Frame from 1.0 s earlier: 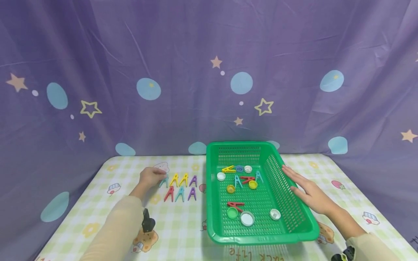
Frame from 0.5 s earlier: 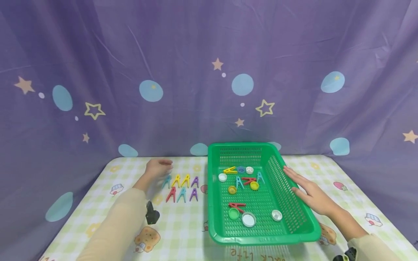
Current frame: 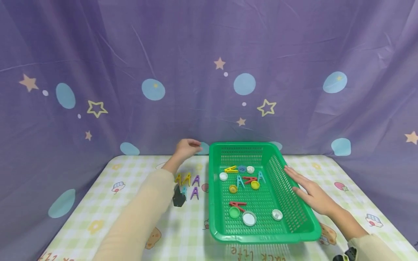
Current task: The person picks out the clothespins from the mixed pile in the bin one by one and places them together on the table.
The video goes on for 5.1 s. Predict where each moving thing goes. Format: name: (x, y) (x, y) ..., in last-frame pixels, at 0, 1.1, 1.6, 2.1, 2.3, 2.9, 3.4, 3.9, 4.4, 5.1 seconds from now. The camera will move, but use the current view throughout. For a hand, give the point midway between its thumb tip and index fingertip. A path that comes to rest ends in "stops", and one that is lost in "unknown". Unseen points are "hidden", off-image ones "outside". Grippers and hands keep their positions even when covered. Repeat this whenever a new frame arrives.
light blue clothespin: (240, 181) (240, 181) (240, 181) (241, 182) (242, 182) (242, 170) (224, 166) (187, 169) (165, 183) (163, 192)
left hand: (197, 147) (235, 167) (234, 176) unknown

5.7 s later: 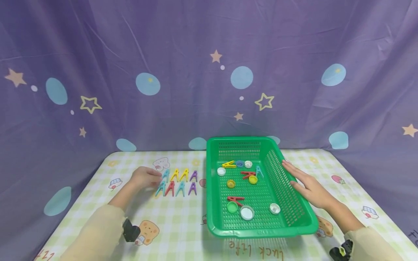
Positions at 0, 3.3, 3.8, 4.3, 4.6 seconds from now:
yellow clothespin: (229, 165) (246, 174) (247, 174) (249, 171) (248, 165)
left hand: (156, 178) (235, 169) (237, 168) (242, 168) (242, 163)

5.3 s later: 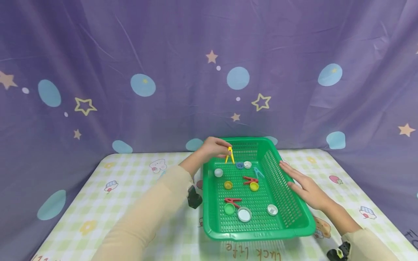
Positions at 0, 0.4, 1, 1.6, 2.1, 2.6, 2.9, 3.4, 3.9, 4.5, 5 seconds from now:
yellow clothespin: (230, 154) (211, 156) (173, 161) (152, 173) (153, 175) stops
left hand: (227, 151) (208, 151) (170, 156) (148, 168) (149, 172) (149, 172) (150, 173) (152, 156) (187, 139) (231, 148) (250, 170)

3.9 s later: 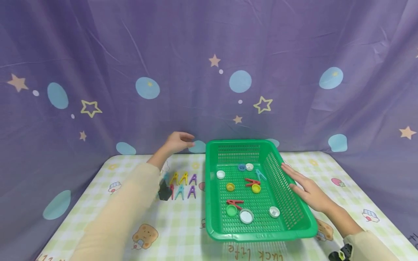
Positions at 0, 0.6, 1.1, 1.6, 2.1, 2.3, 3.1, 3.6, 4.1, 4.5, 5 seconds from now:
red clothespin: (253, 183) (253, 183) (253, 183) (255, 183) (256, 184) (255, 185) (254, 173) (227, 167) (196, 170) (173, 174) (152, 185)
left hand: (189, 141) (233, 150) (252, 172) (251, 182) (251, 186) (250, 187) (252, 174) (227, 166) (196, 167) (172, 172) (150, 182)

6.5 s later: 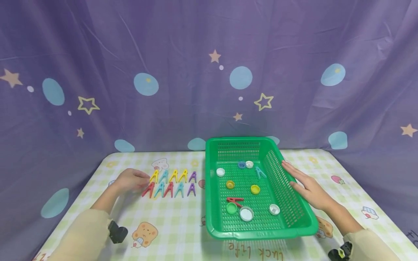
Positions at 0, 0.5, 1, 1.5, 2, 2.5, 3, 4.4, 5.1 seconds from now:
left hand: (143, 180) (164, 167) (190, 158) (214, 152) (232, 153) (241, 159) (248, 165) (254, 170) (258, 167)

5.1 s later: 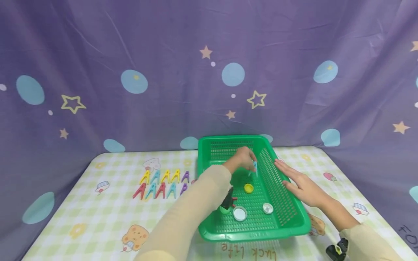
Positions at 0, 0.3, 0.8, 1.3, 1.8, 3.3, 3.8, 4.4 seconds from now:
light blue clothespin: (254, 168) (250, 166) (230, 166) (198, 168) (184, 181) (183, 206) (183, 206) hidden
left hand: (252, 166) (248, 164) (227, 164) (195, 164) (181, 176) (180, 188) (204, 163) (235, 177)

